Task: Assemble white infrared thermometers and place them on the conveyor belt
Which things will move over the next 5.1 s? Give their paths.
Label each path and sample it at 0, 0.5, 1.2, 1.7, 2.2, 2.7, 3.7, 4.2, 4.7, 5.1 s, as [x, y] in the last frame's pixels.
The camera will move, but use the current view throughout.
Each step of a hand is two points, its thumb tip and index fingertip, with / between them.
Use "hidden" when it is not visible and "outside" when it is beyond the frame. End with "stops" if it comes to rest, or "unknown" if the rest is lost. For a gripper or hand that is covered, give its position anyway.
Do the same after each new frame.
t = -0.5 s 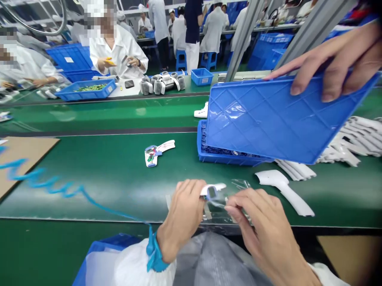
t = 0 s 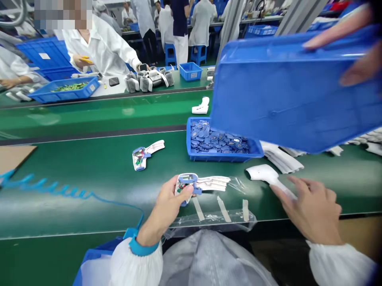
white infrared thermometer body: [197, 185] [203, 185] [192, 173] [188, 174] [181, 176] [191, 184] [192, 204] [183, 204] [183, 196] [189, 198]
white thermometer cover shell: [271, 178] [248, 184] [205, 195] [197, 198] [207, 206] [193, 188] [194, 208] hidden hidden hidden
left hand: [195, 183]/[195, 181] [205, 176]/[209, 182] [200, 189]/[193, 170] [197, 190]/[193, 173] [180, 171]/[184, 170] [197, 187]/[192, 180] [200, 207]/[194, 192] [199, 202]/[200, 195] [205, 197]/[198, 190] [206, 197]/[201, 191]

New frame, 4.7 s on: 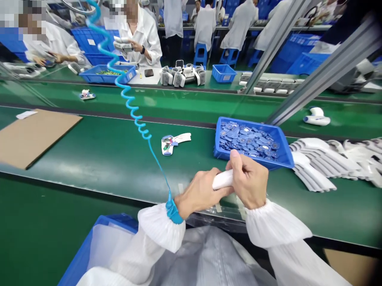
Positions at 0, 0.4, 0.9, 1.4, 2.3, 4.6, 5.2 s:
white infrared thermometer body: [223, 180] [226, 183] [211, 176] [210, 158] [240, 178] [206, 97] [206, 97]
white infrared thermometer body: [87, 95] [87, 95] [87, 95] [87, 95] [87, 95] [155, 92] [278, 179]
left hand: [233, 189]/[225, 183] [233, 190]/[227, 184] [211, 182]/[205, 178] [211, 168]/[208, 164] [235, 177]/[231, 178] [163, 97]/[157, 98] [241, 186]/[236, 179]
right hand: [233, 154]/[229, 173] [230, 158]/[229, 176] [255, 142]/[248, 145] [260, 149]/[253, 145] [251, 177]/[244, 174] [226, 176]/[223, 187] [243, 194]/[232, 190]

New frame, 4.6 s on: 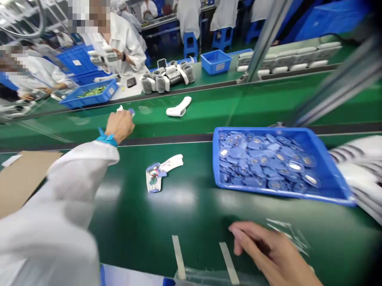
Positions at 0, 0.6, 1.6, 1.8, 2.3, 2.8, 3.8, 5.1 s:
white infrared thermometer body: [125, 112] outside outside outside outside outside outside outside
white thermometer cover shell: hidden hidden hidden outside [376, 194] [355, 226] outside outside
left hand: [134, 118]/[129, 119] [263, 280]/[250, 252] [261, 260]/[250, 251] [256, 254]/[247, 248] [241, 247]/[232, 242] [242, 233]/[247, 234] [229, 273]/[223, 238] outside/[230, 274]
right hand: [234, 234]/[232, 248] outside/[247, 272] [288, 272]/[253, 249] [278, 271]/[241, 249] [364, 194]/outside unknown

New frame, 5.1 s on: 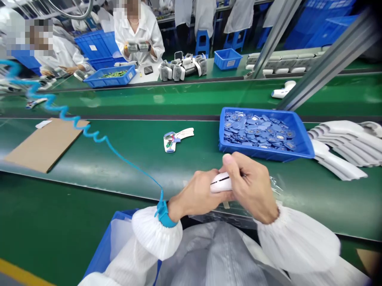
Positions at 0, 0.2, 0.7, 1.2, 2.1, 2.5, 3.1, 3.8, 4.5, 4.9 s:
white infrared thermometer body: [221, 183] [219, 182] [226, 189] [230, 195] [218, 183] [223, 180] [211, 157] [246, 184] [250, 169] [251, 175]
white thermometer cover shell: [222, 187] [220, 186] [227, 192] [229, 198] hidden hidden hidden hidden hidden hidden
small blue end cap: hidden hidden hidden hidden hidden hidden hidden [246, 160] [249, 168] [245, 175]
left hand: [233, 193]/[226, 186] [230, 192]/[224, 184] [245, 197]/[230, 186] [216, 195]/[216, 177] [226, 189]/[218, 181] [223, 188]/[213, 184] [205, 169]/[203, 162] [241, 169]/[238, 175] [240, 176]/[237, 175] [238, 178]/[231, 178]
right hand: [221, 155]/[223, 176] [225, 155]/[229, 178] [232, 156]/[229, 177] [234, 192]/[232, 212] [224, 149]/[224, 173] [231, 149]/[228, 165] [242, 125]/[237, 125] [254, 159]/[248, 157] [248, 172]/[240, 162] [247, 176]/[239, 170]

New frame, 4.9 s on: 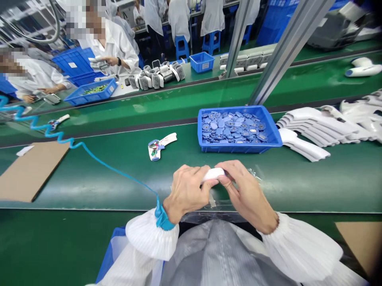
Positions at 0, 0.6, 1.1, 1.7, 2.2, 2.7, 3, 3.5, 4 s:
white infrared thermometer body: [213, 175] [202, 183] [188, 182] [172, 173] [142, 96] stops
white infrared thermometer body: [160, 146] [160, 146] [160, 146] [160, 146] [158, 147] [201, 171] [199, 165] [197, 175] [206, 174]
small blue end cap: [219, 173] [217, 183] [214, 191] hidden hidden hidden hidden hidden hidden
left hand: [215, 177]/[211, 177] [193, 161]/[191, 178] [165, 160]/[180, 174] [169, 153]/[162, 165] unknown
right hand: [221, 174]/[215, 169] [215, 186]/[212, 182] [203, 176]/[206, 191] [197, 170]/[197, 168] [167, 149]/[169, 143] [211, 169]/[210, 169] [245, 171]/[247, 176] [297, 141]/[304, 143] unknown

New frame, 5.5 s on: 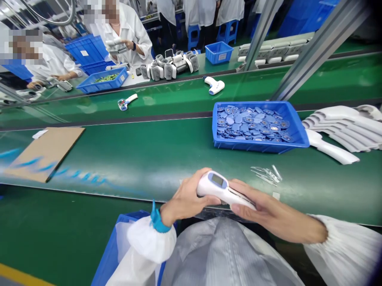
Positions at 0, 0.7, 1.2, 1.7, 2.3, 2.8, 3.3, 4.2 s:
white infrared thermometer body: [222, 189] [214, 174] [194, 165] [183, 152] [223, 153] [229, 160] [231, 169] [167, 120]
white thermometer cover shell: [221, 194] [216, 176] hidden hidden hidden hidden hidden hidden
small blue end cap: hidden hidden hidden [233, 122] [235, 152] hidden hidden [182, 107]
left hand: [221, 196]/[215, 179] [225, 182]/[216, 175] [191, 171]/[189, 159] [194, 154]/[189, 156] [227, 165]/[221, 159] [219, 156]/[216, 164] [215, 157]/[212, 164] [154, 112]/[155, 128]
right hand: [232, 202]/[218, 183] [217, 146]/[219, 166] [226, 121]/[222, 121] [235, 123]/[230, 123] [234, 154]/[222, 143] [244, 163]/[235, 157] [246, 169]/[247, 182] [253, 186]/[246, 174]

